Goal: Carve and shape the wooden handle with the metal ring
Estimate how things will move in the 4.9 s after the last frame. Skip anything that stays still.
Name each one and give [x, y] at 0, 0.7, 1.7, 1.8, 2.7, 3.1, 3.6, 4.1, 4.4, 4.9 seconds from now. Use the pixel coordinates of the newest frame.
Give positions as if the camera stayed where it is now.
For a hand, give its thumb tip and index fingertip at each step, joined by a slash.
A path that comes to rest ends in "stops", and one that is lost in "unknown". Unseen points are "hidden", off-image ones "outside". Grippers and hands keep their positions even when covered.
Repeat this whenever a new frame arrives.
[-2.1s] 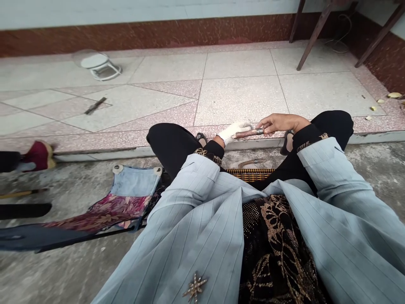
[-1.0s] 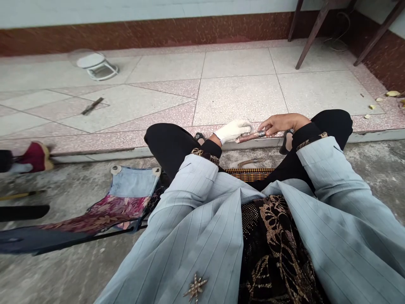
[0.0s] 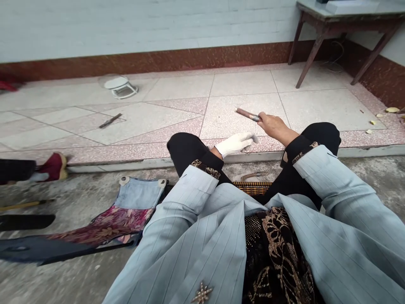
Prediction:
wooden handle with metal ring: [256, 118] [253, 118] [254, 123] [256, 115] [255, 133] [259, 111] [260, 141] [253, 123] [261, 121] [257, 150]
left hand: [252, 141]/[257, 144] [248, 137]/[246, 141] [249, 133]/[250, 135] [250, 134]/[252, 135] [248, 128]/[249, 132] [251, 139]/[251, 142] [244, 137]/[245, 140] [250, 139]/[249, 141] stops
right hand: [258, 123]/[259, 119] [257, 124]/[250, 124] [258, 129]/[254, 131] [259, 119]/[254, 120] [261, 138]/[251, 134] [263, 121]/[259, 117] [267, 145]/[262, 143] [259, 129]/[253, 128] [265, 126]/[265, 124] [269, 154]/[262, 154]

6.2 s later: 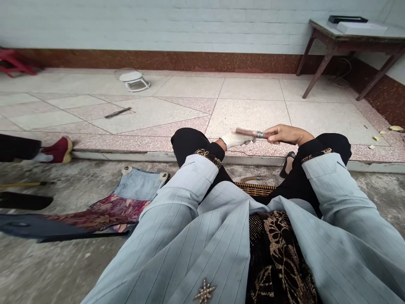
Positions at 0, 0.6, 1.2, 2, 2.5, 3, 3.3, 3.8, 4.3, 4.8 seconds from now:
wooden handle with metal ring: [259, 134] [267, 134] [263, 124] [266, 144] [261, 125] [269, 131] [264, 150] [270, 116] [267, 146] [263, 126]
right hand: [267, 142]/[261, 141] [275, 139]/[271, 136] [268, 134]/[263, 132] [275, 148]/[270, 147] [266, 133]/[262, 132] [276, 136]/[272, 133] [274, 153]/[267, 152] [275, 124]/[270, 121] [274, 150]/[269, 148] [268, 134]/[262, 132]

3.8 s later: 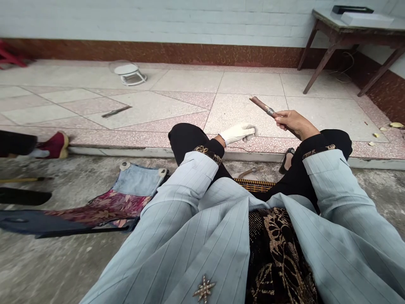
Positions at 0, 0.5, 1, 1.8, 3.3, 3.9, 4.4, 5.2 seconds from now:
wooden handle with metal ring: [270, 111] [266, 143] [263, 122] [265, 146] [262, 135] [268, 132] [263, 144] [268, 138]
left hand: [257, 130]/[258, 135] [253, 137]/[254, 140] [259, 130]/[259, 136] [255, 133]/[256, 137] [259, 135]/[258, 138] [258, 138]/[257, 141] [253, 133]/[253, 136] [255, 141]/[256, 142]
right hand: [275, 120]/[270, 117] [273, 146]/[269, 145] [267, 131]/[262, 128] [273, 150]/[268, 148] [270, 141]/[263, 140] [275, 137]/[271, 135] [274, 148]/[266, 147] [277, 142]/[273, 141]

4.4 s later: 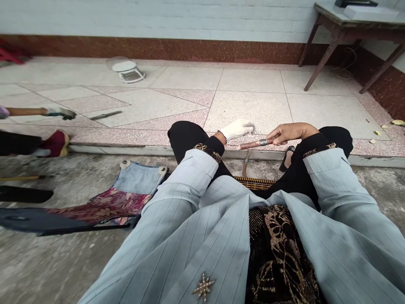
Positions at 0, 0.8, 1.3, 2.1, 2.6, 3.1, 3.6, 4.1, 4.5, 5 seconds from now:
wooden handle with metal ring: [263, 142] [268, 136] [264, 121] [262, 128] [265, 121] [262, 126] [269, 126] [264, 146] [267, 116] [268, 147]
left hand: [253, 131]/[253, 134] [255, 139]/[255, 140] [259, 131]/[259, 135] [259, 135]/[259, 138] [258, 139]/[257, 140] [259, 131]/[259, 136] [255, 136]/[255, 140] [255, 134]/[256, 137] [258, 134]/[258, 138] [258, 142]/[256, 142]
right hand: [274, 146]/[266, 145] [277, 139]/[273, 139] [270, 129]/[264, 128] [270, 135]/[265, 134] [271, 128]/[268, 126] [270, 134]/[264, 133] [276, 130]/[272, 127] [275, 148]/[266, 148] [272, 124]/[267, 118] [277, 150]/[269, 149]

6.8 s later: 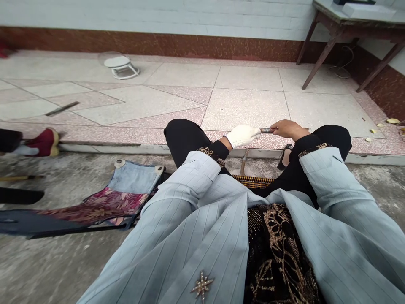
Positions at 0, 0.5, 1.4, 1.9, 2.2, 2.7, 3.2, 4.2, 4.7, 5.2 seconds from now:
wooden handle with metal ring: [266, 130] [261, 135] [266, 144] [262, 119] [268, 126] [265, 116] [267, 126] [263, 120] [262, 140] [267, 125]
left hand: [259, 137]/[258, 138] [258, 129]/[256, 134] [258, 136]/[256, 139] [260, 129]/[261, 136] [257, 138]/[257, 141] [259, 131]/[259, 136] [258, 141]/[255, 144] [257, 136]/[256, 140] [259, 137]/[258, 141] [258, 142]/[258, 146]
right hand: [274, 134]/[271, 133] [274, 141]/[263, 138] [275, 144]/[268, 142] [270, 125]/[262, 122] [275, 130]/[271, 127] [270, 125]/[263, 121] [274, 132]/[270, 128] [269, 127]/[266, 125] [273, 143]/[265, 142] [275, 130]/[272, 127]

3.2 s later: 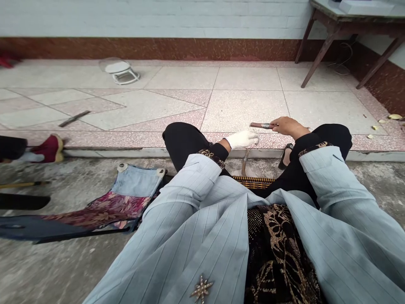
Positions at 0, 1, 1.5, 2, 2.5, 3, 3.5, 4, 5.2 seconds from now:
wooden handle with metal ring: [266, 126] [262, 120] [262, 140] [267, 125] [261, 146] [265, 117] [258, 135] [265, 129] [260, 140]
left hand: [258, 141]/[255, 145] [256, 136]/[256, 141] [259, 138]/[258, 141] [258, 142]/[259, 146] [255, 133]/[255, 137] [259, 136]/[258, 141] [252, 128]/[251, 132] [257, 140]/[256, 143] [253, 131]/[254, 135]
right hand: [274, 131]/[270, 128] [269, 127]/[266, 125] [273, 143]/[265, 142] [275, 129]/[271, 127] [272, 148]/[266, 145] [273, 124]/[269, 120] [271, 140]/[262, 137] [274, 135]/[269, 132] [273, 144]/[264, 141]

